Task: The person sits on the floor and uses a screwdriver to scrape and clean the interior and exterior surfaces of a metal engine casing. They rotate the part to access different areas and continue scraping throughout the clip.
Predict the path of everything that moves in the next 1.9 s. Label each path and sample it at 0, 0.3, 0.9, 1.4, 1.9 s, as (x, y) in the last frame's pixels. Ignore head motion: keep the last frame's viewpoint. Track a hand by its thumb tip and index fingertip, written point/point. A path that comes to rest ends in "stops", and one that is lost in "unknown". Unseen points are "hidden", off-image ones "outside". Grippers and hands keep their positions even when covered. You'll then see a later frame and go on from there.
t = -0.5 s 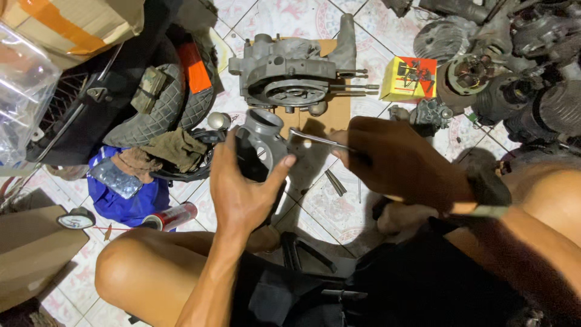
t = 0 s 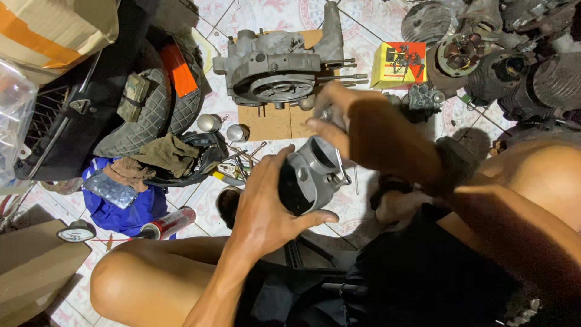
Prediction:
small gray metal casing with round neck: (311, 176) (258, 154) (301, 165) (285, 141) (293, 150)
slim metal hand tool: (340, 162) (319, 130) (325, 142) (334, 119) (321, 146)
left hand: (332, 223)/(288, 151) (293, 181)/(234, 141) (320, 200)/(276, 146) (313, 176)/(259, 121) (313, 186)/(269, 129)
right hand: (313, 131)/(316, 119) (328, 120)/(335, 135) (314, 151)/(308, 134) (339, 99)/(340, 109) (327, 153)/(312, 132)

